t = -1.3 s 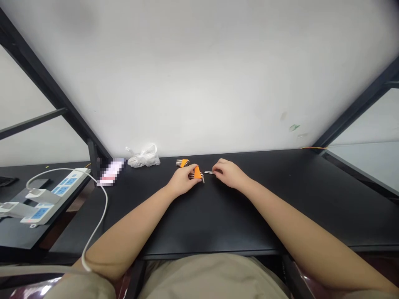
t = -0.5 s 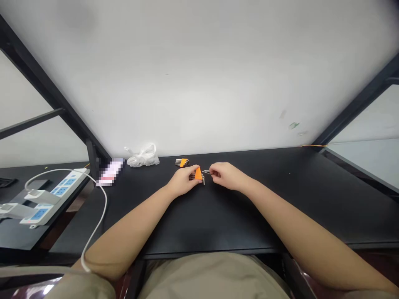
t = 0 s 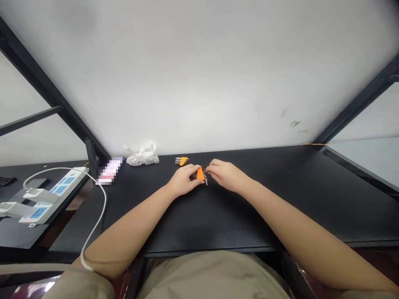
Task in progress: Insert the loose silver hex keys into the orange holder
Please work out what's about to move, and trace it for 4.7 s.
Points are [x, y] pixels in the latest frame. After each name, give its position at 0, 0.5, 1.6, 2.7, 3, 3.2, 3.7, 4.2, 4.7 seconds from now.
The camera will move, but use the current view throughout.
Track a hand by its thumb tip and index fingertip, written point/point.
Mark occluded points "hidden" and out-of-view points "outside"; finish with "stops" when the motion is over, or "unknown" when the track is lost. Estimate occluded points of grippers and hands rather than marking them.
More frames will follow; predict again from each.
right hand: [212, 174]/[207, 176] [218, 171]/[215, 172] [219, 177]/[218, 177] [209, 176]/[206, 173] [213, 173]/[209, 174] [218, 171]/[214, 171] [223, 179]/[223, 178] [219, 177]/[219, 178] [219, 177]/[219, 178]

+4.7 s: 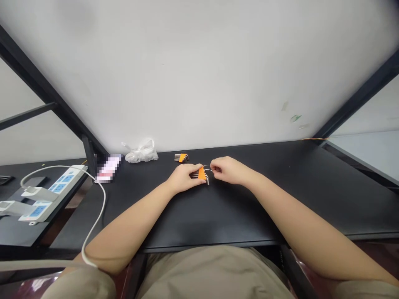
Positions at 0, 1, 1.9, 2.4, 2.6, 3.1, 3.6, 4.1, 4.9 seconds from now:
orange hex key holder: [202, 174] [204, 175] [199, 170] [201, 172] [201, 172] [201, 172] [203, 173] [205, 174] [217, 164]
orange hex key holder: [182, 158] [182, 158] [182, 158] [182, 158] [182, 158] [182, 158] [182, 158] [182, 158] [188, 164]
bunch of silver hex keys: [177, 157] [177, 157] [177, 157] [177, 157] [177, 157] [177, 157] [177, 157] [177, 157] [191, 163]
left hand: [205, 182]/[205, 168] [207, 184]/[209, 169] [202, 177]/[202, 163] [203, 179]/[205, 165] [204, 179]/[205, 165] [203, 179]/[205, 165] [205, 181]/[208, 167] [207, 180]/[210, 166] [188, 169]/[190, 159]
right hand: [218, 173]/[218, 174] [207, 170]/[207, 171] [214, 167]/[212, 168] [216, 172]/[213, 172] [214, 172]/[210, 171] [214, 172]/[210, 171] [210, 166]/[210, 165] [204, 168]/[203, 171] [220, 167]/[212, 163]

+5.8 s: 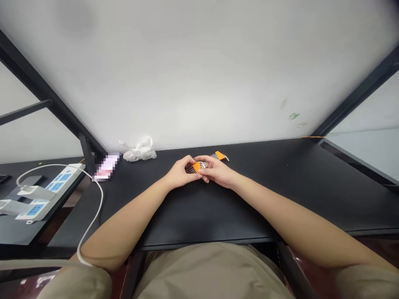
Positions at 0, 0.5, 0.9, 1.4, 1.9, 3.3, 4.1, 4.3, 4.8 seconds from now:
orange hex key holder: [197, 167] [199, 167] [201, 166] [197, 170] [192, 173] [186, 167] [192, 168] [194, 172] [184, 172]
bunch of silver hex keys: [192, 169] [194, 170] [196, 169] [203, 165] [205, 164] [209, 170] [205, 174] stops
silver hex key: hidden hidden hidden hidden hidden hidden [191, 176] [192, 178] [206, 178]
left hand: [203, 177]/[197, 167] [205, 176]/[199, 168] [206, 172]/[201, 167] [204, 176]/[196, 171] [200, 177]/[191, 174] [193, 170]/[189, 173] [197, 166]/[192, 172] [200, 169]/[194, 175] [193, 175]/[185, 177]
right hand: [201, 171]/[196, 161] [201, 160]/[199, 162] [203, 157]/[203, 161] [203, 157]/[206, 160] [205, 155]/[210, 159] [217, 164]/[216, 166] [205, 172]/[203, 170] [201, 174]/[200, 173] [209, 176]/[211, 176]

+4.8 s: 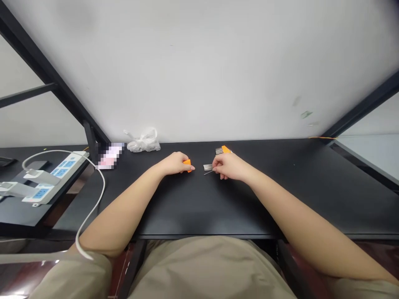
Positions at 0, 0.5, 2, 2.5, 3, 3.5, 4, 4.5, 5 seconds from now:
orange hex key holder: [188, 164] [186, 165] [196, 159] [203, 164] [204, 165] [196, 158] [195, 158] [196, 160] [202, 165]
silver hex key: hidden hidden hidden hidden hidden hidden [215, 162] [205, 157] [206, 163]
left hand: [196, 169]/[188, 171] [192, 171]/[187, 162] [196, 166]/[199, 157] [202, 172]/[204, 157] [207, 173]/[208, 160] [202, 168]/[200, 155] [201, 168]/[200, 154] [203, 170]/[201, 156] [208, 174]/[205, 163]
right hand: [212, 171]/[214, 171] [215, 172]/[209, 168] [218, 155]/[211, 156] [214, 161]/[204, 161] [211, 161]/[203, 162] [219, 163]/[216, 163] [224, 167]/[224, 166] [216, 159]/[210, 160] [211, 164]/[206, 163]

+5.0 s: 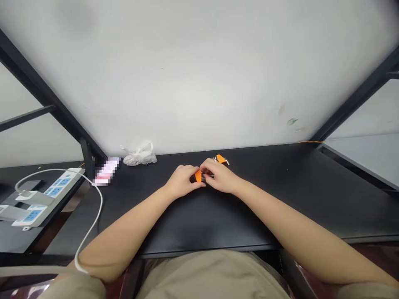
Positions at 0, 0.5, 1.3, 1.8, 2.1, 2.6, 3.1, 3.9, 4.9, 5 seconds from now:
silver hex key: hidden hidden hidden hidden hidden hidden [211, 175] [202, 173] hidden hidden
left hand: [205, 185]/[201, 174] [201, 179]/[200, 163] [200, 179]/[198, 164] [201, 180]/[198, 166] [204, 182]/[202, 170] [201, 180]/[198, 165] stops
right hand: [208, 175]/[203, 174] [218, 175]/[217, 178] [211, 169]/[210, 171] [211, 169]/[207, 172] [207, 175]/[203, 176] [219, 177]/[218, 179] [220, 179]/[220, 178] [211, 174]/[209, 176] [218, 178]/[217, 180] [221, 179]/[220, 179]

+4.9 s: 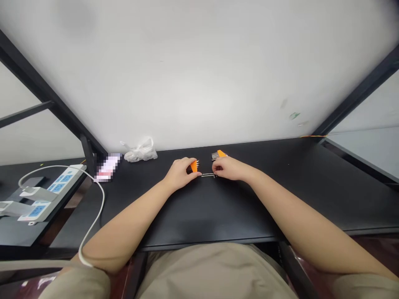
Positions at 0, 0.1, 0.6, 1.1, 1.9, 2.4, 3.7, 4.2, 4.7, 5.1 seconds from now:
silver hex key: hidden [210, 171] [205, 167] [202, 170] hidden hidden hidden hidden hidden hidden
silver hex key: hidden hidden hidden hidden [207, 175] [210, 173] [201, 169] [200, 168] hidden hidden
right hand: [219, 173]/[217, 175] [221, 174]/[220, 175] [215, 172]/[214, 173] [211, 171]/[209, 174] [215, 173]/[214, 173] [220, 177]/[219, 177] [207, 171]/[206, 176] [205, 169]/[202, 172] [204, 172]/[205, 177] [204, 172]/[206, 176]

